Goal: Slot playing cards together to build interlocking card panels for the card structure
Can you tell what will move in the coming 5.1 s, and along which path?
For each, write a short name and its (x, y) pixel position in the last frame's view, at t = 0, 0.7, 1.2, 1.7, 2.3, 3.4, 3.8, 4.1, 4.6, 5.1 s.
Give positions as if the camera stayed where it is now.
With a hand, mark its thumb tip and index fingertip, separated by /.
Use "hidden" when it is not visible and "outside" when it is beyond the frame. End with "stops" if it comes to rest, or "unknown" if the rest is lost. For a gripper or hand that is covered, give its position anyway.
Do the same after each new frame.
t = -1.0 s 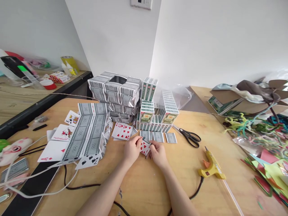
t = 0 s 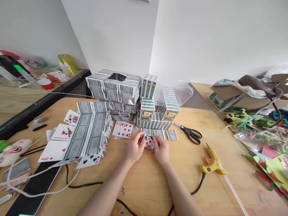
folded red hearts playing card: (149, 142) (150, 142) (150, 142) (147, 140) (146, 143) (146, 142) (147, 140) (148, 139) (147, 138) (147, 137)
folded red hearts playing card: (149, 143) (150, 144) (150, 144) (147, 142) (146, 144) (146, 143) (147, 142) (147, 152) stops

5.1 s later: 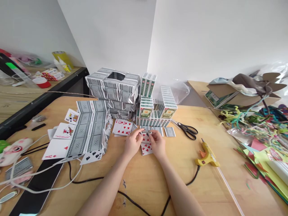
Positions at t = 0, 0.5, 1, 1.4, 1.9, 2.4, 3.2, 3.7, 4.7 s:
folded red hearts playing card: (146, 134) (155, 130) (158, 134) (162, 137) (158, 139) (159, 141) (154, 140) (151, 139) (148, 139)
folded red hearts playing card: (147, 148) (150, 148) (150, 150) (144, 133) (149, 134) (150, 138) (150, 139) (149, 139) (144, 139)
left hand: (141, 136)/(145, 130) (149, 146)/(156, 140) (147, 142)/(148, 144) (138, 133)/(137, 133) (148, 139)/(144, 136) (150, 144)/(146, 140) (150, 147)/(147, 147) (150, 144)/(146, 146) (145, 139)/(145, 141)
right hand: (150, 135)/(150, 132) (162, 129)/(160, 134) (161, 132)/(160, 130) (164, 132)/(162, 131) (159, 132)/(156, 130) (159, 133)/(155, 132) (157, 132)/(153, 133) (150, 137)/(149, 131) (147, 143)/(144, 132)

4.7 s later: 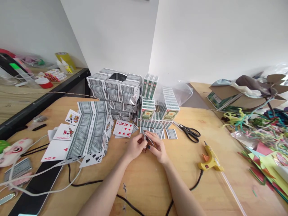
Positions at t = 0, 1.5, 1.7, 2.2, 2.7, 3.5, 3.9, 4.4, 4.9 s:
folded red hearts playing card: (149, 141) (148, 137) (148, 137) (148, 137) (148, 137) (147, 138) (146, 138) (153, 132) (154, 131)
folded red hearts playing card: (146, 142) (147, 137) (147, 137) (147, 137) (148, 137) (146, 138) (145, 138) (153, 132) (154, 131)
left hand: (146, 141)/(146, 143) (146, 142)/(148, 130) (146, 142)/(148, 130) (146, 142)/(148, 130) (145, 142)/(148, 130) (146, 138)/(147, 134) (139, 132)/(141, 135) (130, 134)/(130, 124) (124, 133)/(125, 124)
right hand: (148, 146)/(145, 134) (152, 137)/(147, 143) (152, 136)/(146, 141) (151, 137)/(149, 144) (152, 137)/(149, 145) (150, 138)/(148, 139) (150, 138)/(148, 140) (155, 134)/(159, 128) (152, 137)/(149, 135)

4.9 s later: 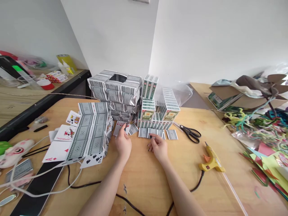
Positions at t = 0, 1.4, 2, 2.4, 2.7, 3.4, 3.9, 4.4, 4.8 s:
red hearts playing card: (123, 128) (144, 135) (149, 133) (146, 136) stops
red hearts playing card: hidden (123, 128) (144, 135) (142, 138) (149, 137) (147, 138) stops
left hand: (124, 134)/(125, 125) (122, 133)/(123, 123) (147, 141)/(151, 135) (140, 134)/(141, 127) (141, 134)/(141, 131) (141, 135)/(142, 132) (142, 136)/(143, 132) (139, 135)/(141, 134) (141, 137)/(142, 134)

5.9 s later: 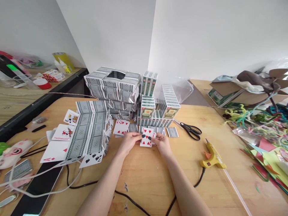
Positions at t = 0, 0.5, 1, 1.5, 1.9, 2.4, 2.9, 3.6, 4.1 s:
left hand: (145, 135)/(146, 135) (146, 136)/(143, 138) (141, 133)/(139, 141) (142, 133)/(138, 141) (141, 133)/(139, 140) (144, 134)/(140, 143) (146, 136)/(143, 146) (146, 136)/(144, 144) (142, 134)/(141, 137)
right hand: (150, 139)/(150, 136) (150, 140)/(151, 139) (147, 141)/(150, 141) (148, 142)/(151, 142) (148, 140)/(150, 139) (150, 138)/(151, 136) (152, 136)/(152, 135) stops

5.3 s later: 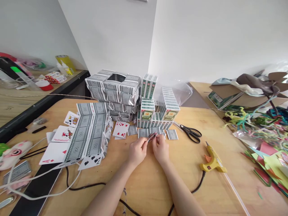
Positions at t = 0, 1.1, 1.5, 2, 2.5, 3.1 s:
left hand: (147, 142)/(148, 144) (148, 144)/(152, 145) (146, 142)/(148, 144) (144, 140)/(146, 141) (146, 141)/(147, 142) (142, 138)/(142, 136)

